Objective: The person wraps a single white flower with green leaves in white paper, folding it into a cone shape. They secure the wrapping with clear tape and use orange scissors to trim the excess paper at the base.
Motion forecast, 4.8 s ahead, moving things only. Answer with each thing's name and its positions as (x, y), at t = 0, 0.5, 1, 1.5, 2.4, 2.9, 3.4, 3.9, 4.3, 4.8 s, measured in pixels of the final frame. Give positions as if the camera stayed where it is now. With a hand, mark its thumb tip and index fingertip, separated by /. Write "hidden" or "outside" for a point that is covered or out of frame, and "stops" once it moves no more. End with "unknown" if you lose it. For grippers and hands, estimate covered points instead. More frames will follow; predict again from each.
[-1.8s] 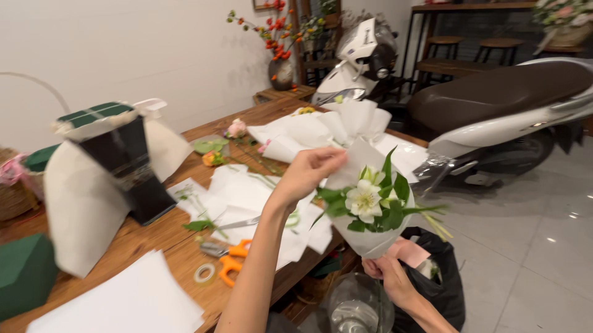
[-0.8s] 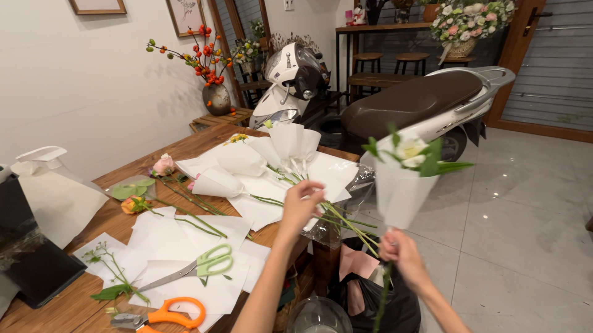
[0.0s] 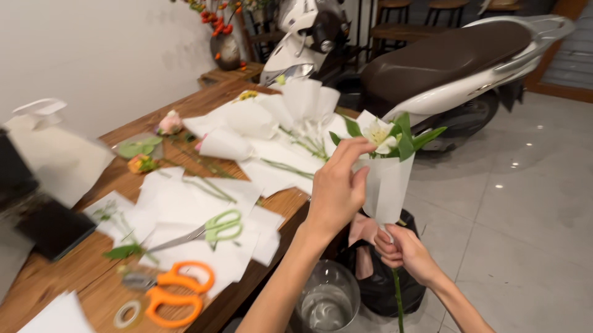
white flower with green leaves in a white paper cone: (385, 180) (139, 238) outside outside outside outside outside outside outside outside
left hand: (362, 171)/(374, 151) (150, 289)/(151, 287) outside outside outside outside outside outside outside outside
right hand: (383, 226)/(392, 243) (191, 274)/(196, 292) outside outside outside outside outside outside outside outside

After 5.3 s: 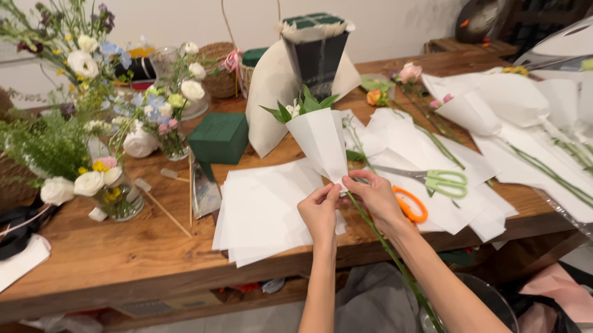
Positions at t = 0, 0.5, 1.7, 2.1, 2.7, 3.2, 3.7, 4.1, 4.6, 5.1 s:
white flower with green leaves in a white paper cone: (320, 142) outside (551, 196) (535, 188) (528, 187) (541, 200) (538, 198) (538, 185) (540, 192) (529, 197)
left hand: (342, 187)/(336, 182) (503, 67)/(500, 56) (497, 220)/(491, 210) (534, 207)/(544, 185) (540, 220)/(541, 214) (525, 203)/(535, 188) (543, 212)/(527, 196) (539, 232)/(561, 206) (532, 210)/(559, 178) (508, 202)/(521, 206)
right hand: (344, 177)/(348, 176) (513, 65)/(511, 67) (532, 237)/(504, 233) (507, 236)/(498, 224) (503, 240)/(498, 233) (513, 241)/(504, 237) (512, 245)/(498, 238) (507, 240)/(503, 234) stops

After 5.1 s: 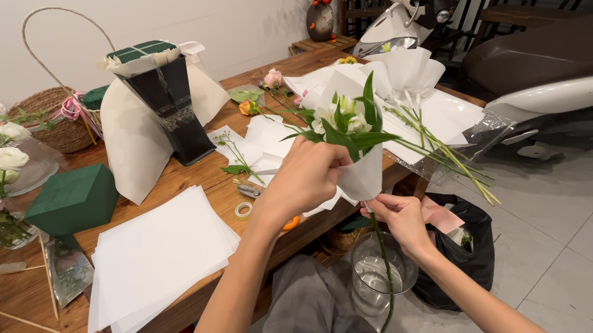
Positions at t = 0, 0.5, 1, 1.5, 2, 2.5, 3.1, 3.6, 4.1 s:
white flower with green leaves in a white paper cone: (359, 164) (359, 162) (351, 152) (357, 152) (368, 159) (365, 161) (374, 168) (377, 176) (380, 179)
left hand: (336, 176)/(346, 176) (335, 181)/(347, 177) (357, 189)/(355, 178) (373, 186)/(365, 172) (364, 166)/(356, 165) (337, 154)/(346, 139) (372, 180)/(362, 169) (371, 200)/(378, 205) (308, 152)/(314, 173)
right hand: (366, 200)/(363, 197) (368, 197)/(367, 195) (367, 200)/(364, 197) (374, 200)/(370, 194) (368, 198)/(365, 197) (369, 201)/(365, 202) (375, 208)/(367, 209) (376, 212)/(388, 231) (378, 214)/(372, 212)

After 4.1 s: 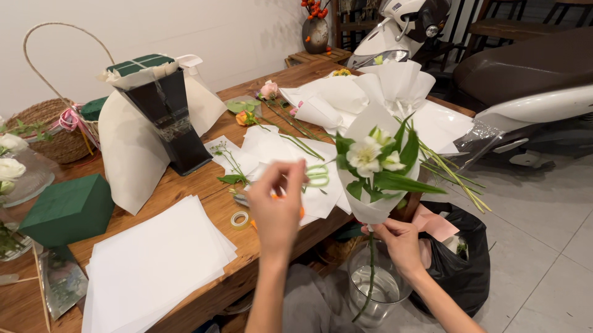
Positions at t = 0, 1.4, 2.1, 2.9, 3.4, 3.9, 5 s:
white flower with green leaves in a white paper cone: (374, 188) (366, 179) (366, 178) (378, 186) (372, 179) (372, 179) (394, 175)
left hand: (301, 163)/(307, 183) (342, 188)/(337, 185) (360, 184)/(349, 191) (386, 224)/(376, 232) (376, 206)/(370, 190) (369, 189)/(364, 189) (386, 214)/(371, 200)
right hand: (373, 222)/(366, 221) (370, 215)/(364, 211) (367, 216)/(361, 216) (387, 230)/(393, 235) (374, 215)/(378, 230) (368, 214)/(367, 206) (391, 212)/(388, 208)

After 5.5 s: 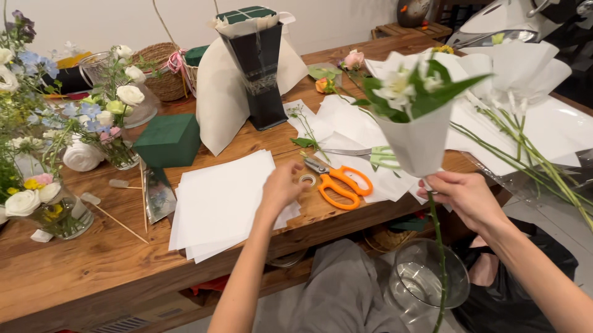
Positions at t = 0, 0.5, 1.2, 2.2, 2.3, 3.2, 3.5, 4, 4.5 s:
white flower with green leaves in a white paper cone: (417, 134) (379, 133) (432, 135) (444, 133) (450, 132) stops
small roll of clear tape: (308, 181) (307, 174) (428, 185) (441, 190) (445, 191) (452, 195) stops
left hand: (312, 189)/(304, 171) (317, 185)/(305, 162) (433, 203)/(423, 183) (443, 205)/(432, 183) (439, 207)/(429, 185) (443, 204)/(438, 203) (443, 203)/(439, 194) (449, 206)/(441, 206) (448, 204)/(441, 204)
right hand: (427, 179)/(424, 175) (397, 178)/(390, 180) (438, 187)/(429, 183) (449, 184)/(442, 184) (453, 180)/(448, 183) (462, 184)/(455, 185) stops

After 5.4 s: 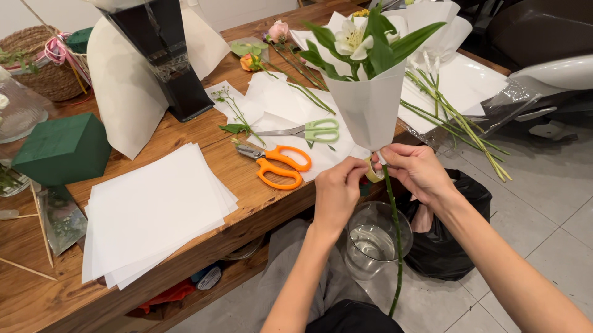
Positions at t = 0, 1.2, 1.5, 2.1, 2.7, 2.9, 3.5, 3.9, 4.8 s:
white flower with green leaves in a white paper cone: (368, 104) (363, 100) (367, 97) (360, 107) (350, 106) (355, 102) (358, 93) (348, 94) (348, 92)
small roll of clear tape: (373, 171) (370, 168) (370, 163) (355, 176) (363, 187) (362, 185) (329, 166) (340, 154) (339, 151)
left hand: (364, 166)/(368, 169) (359, 164)/(363, 169) (366, 178)/(359, 180) (356, 162)/(351, 160) (369, 169)/(365, 163) (368, 170)/(365, 164) (356, 159)/(354, 159) (363, 146)/(361, 151) (364, 144)/(359, 148)
right hand: (381, 149)/(377, 150) (375, 145)/(371, 145) (378, 141)/(375, 141) (366, 152)/(361, 147) (362, 152)/(360, 148) (367, 147)/(364, 144) (374, 139)/(372, 137) (362, 143)/(364, 138) (365, 141)/(361, 139)

